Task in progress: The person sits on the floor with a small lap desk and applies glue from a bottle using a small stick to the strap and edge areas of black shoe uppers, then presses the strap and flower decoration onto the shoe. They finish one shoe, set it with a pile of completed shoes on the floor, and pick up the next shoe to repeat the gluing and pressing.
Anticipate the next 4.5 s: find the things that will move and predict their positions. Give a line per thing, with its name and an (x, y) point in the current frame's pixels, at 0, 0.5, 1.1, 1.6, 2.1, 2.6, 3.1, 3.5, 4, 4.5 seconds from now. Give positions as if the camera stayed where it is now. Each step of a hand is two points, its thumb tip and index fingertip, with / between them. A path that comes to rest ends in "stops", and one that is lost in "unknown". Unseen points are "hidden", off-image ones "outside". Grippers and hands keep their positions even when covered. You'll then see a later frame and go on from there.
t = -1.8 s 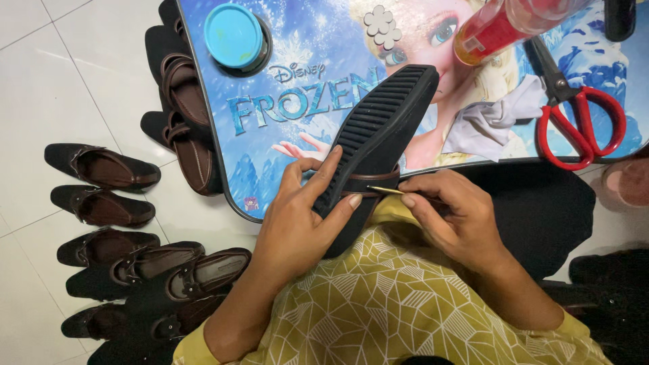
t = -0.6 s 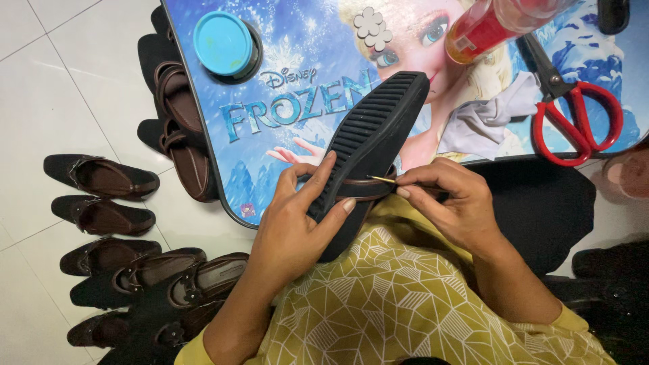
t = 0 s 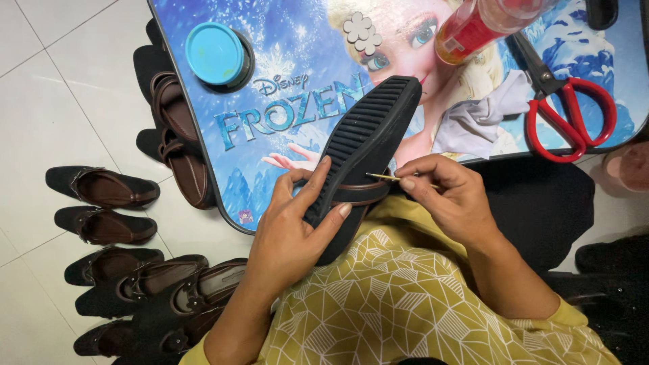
black shoe with brown-trimmed straps: (361, 166) (353, 167) (298, 158) (289, 161) (292, 164) (293, 161) (288, 163) (296, 174) (340, 164) (64, 187)
thin wooden glue stick: (396, 179) (419, 162) (399, 124) stops
pale grey cloth: (482, 118) (482, 118) (482, 118) (466, 122) (389, 169) (354, 191) (369, 188) (346, 209) (385, 236) (384, 176)
left hand: (345, 209)/(326, 161) (334, 205)/(320, 161) (268, 176)/(324, 168) (272, 189)/(330, 162) (276, 190)/(325, 171) (285, 199)/(317, 189) (283, 188)/(320, 175) (305, 197)/(325, 172) (322, 181)/(353, 164) (68, 199)/(91, 177)
right hand: (407, 183)/(402, 176) (432, 165)/(421, 161) (412, 136)/(410, 118) (449, 121)/(457, 100) (389, 154)/(387, 143) (349, 178)/(345, 171) (366, 179)/(364, 172) (352, 199)/(348, 193) (371, 255)/(369, 262) (380, 161)/(382, 160)

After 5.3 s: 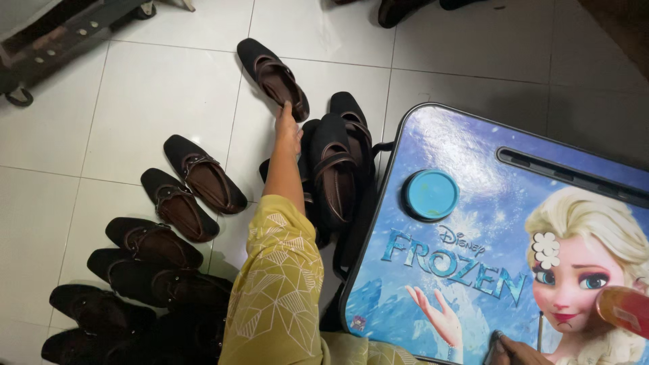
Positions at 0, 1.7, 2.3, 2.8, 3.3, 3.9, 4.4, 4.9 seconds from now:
black shoe with brown-trimmed straps: (333, 170) (333, 170) (337, 167) (338, 202) (469, 306) (477, 302) (477, 341) (446, 301)
pale grey cloth: (497, 347) (504, 363) outside outside outside outside outside (469, 351)
left hand: (290, 71)/(280, 88) outside (350, 212)/(337, 192) (313, 293)/(314, 286) outside (498, 353)/(482, 331) outside/(487, 358) (454, 290)/(459, 296)
right hand: (491, 312)/(495, 307) (501, 362)/(512, 355) (511, 358)/(521, 352) outside/(535, 354) (526, 359)/(530, 347) outside/(546, 361) outside (469, 356)/(481, 350)

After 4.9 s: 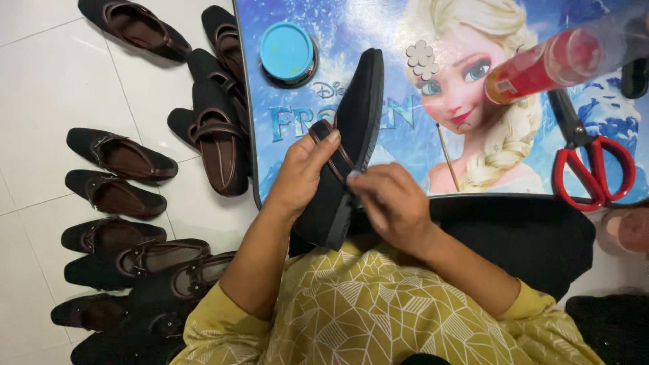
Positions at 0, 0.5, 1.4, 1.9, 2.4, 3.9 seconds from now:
black shoe with brown-trimmed straps: (345, 152) (346, 152) (356, 149) (356, 149) (356, 149) (418, 203)
pale grey cloth: (354, 178) hidden hidden hidden hidden (453, 188)
clear bottle with red label and yellow cap: (568, 59) (568, 59) (568, 59) hidden hidden (631, 25)
left hand: (335, 135)/(347, 140) (336, 140)/(347, 144) (286, 150)/(277, 144) (264, 155)/(275, 157) (308, 124)/(313, 126) (415, 207)/(430, 156)
right hand: (360, 184)/(359, 171) (366, 172)/(363, 163) outside unknown

